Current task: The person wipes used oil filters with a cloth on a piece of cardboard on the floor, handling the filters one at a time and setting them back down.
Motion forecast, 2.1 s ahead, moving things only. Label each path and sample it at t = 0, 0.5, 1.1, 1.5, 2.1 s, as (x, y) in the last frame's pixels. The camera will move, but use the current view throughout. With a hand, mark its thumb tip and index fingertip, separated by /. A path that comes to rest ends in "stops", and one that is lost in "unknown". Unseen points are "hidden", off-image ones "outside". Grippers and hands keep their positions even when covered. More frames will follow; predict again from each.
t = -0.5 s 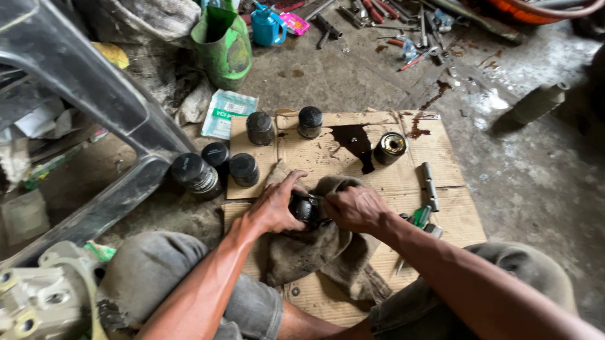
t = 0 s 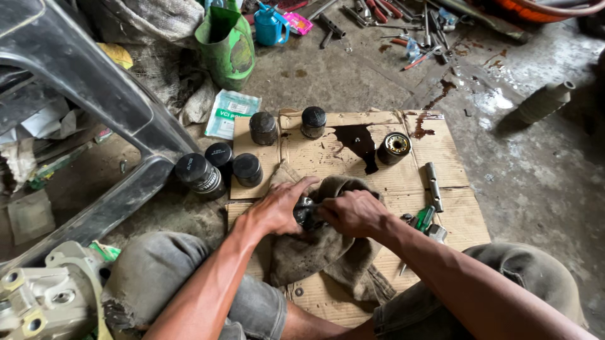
black used oil filter: (304, 212) (302, 209) (295, 196) stops
thin scraper tool: (312, 207) (309, 220) hidden hidden (349, 195)
left hand: (296, 227)/(317, 175) (296, 230)/(307, 170) (296, 215)/(282, 156) (295, 214)/(283, 164) (301, 216)/(288, 166)
right hand: (319, 212)/(330, 216) (320, 217)/(329, 222) (348, 189)/(355, 191) (371, 227)/(366, 217) (361, 202)/(355, 186)

